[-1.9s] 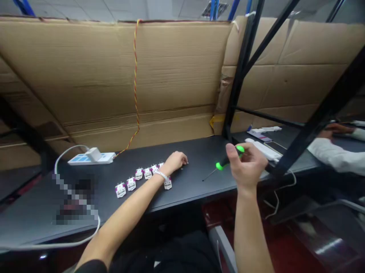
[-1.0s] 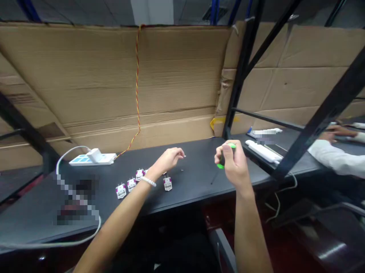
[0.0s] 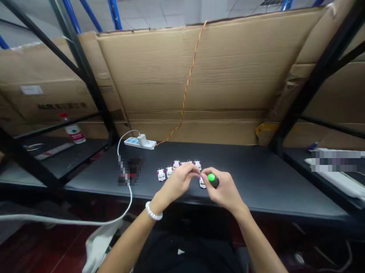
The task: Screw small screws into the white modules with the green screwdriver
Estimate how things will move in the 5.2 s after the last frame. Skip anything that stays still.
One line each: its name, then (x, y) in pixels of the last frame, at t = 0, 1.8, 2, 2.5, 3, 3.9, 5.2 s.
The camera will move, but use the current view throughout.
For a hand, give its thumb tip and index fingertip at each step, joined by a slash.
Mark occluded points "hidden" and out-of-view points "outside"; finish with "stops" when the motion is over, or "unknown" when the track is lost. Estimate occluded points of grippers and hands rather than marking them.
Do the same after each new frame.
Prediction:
green and black screwdriver: (213, 180) hidden hidden hidden (279, 213) (212, 183) (211, 184)
left hand: (196, 173)/(200, 177) (201, 179)/(203, 184) (202, 179)/(202, 184) (201, 179)/(202, 184) (202, 178)/(202, 184) (201, 178)/(203, 183) (201, 181)/(204, 185)

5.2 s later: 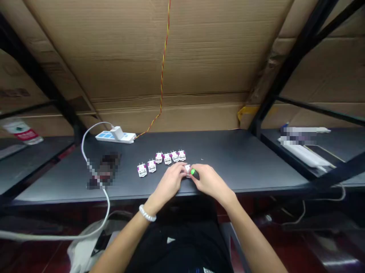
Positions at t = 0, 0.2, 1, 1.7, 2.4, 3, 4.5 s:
green and black screwdriver: (195, 174) (196, 175) (195, 175) (193, 176) (196, 173) (216, 157) (195, 160)
white and magenta module: (188, 170) (188, 171) (187, 170) (187, 170) (186, 171) (191, 177) (192, 178)
left hand: (185, 172)/(188, 176) (184, 172)/(188, 176) (183, 173)/(188, 175) (182, 173)/(187, 174) (183, 174)/(187, 175) (187, 181)/(191, 182) (188, 182)/(194, 180)
right hand: (190, 175)/(189, 177) (192, 175)/(189, 177) (190, 176)/(190, 177) (190, 175)/(188, 176) (191, 174)/(189, 175) (218, 148)/(218, 140) (197, 161)/(195, 143)

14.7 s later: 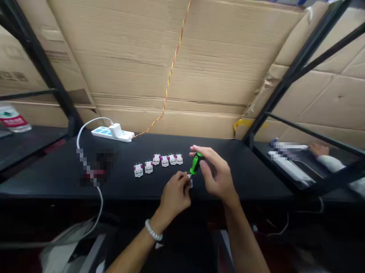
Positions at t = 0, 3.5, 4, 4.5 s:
green and black screwdriver: (194, 165) hidden hidden (309, 266)
left hand: (185, 187)/(190, 187) (190, 160)/(194, 163) (181, 173)/(185, 177) (183, 177)/(187, 183)

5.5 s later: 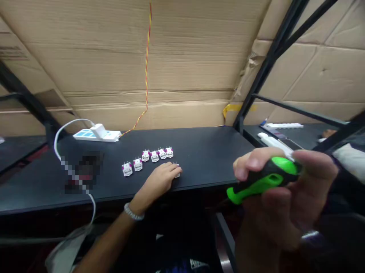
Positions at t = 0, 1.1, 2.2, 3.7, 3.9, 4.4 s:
green and black screwdriver: (259, 184) (190, 152) (187, 153) (179, 156) stops
left hand: (173, 173)/(179, 176) (176, 174)/(181, 171) (176, 175)/(181, 174) (178, 179)/(179, 178) stops
right hand: (267, 186)/(303, 158) (186, 151)/(195, 138) (180, 153)/(190, 138) (180, 160)/(177, 144) (179, 157)/(177, 142) (177, 158)/(179, 140)

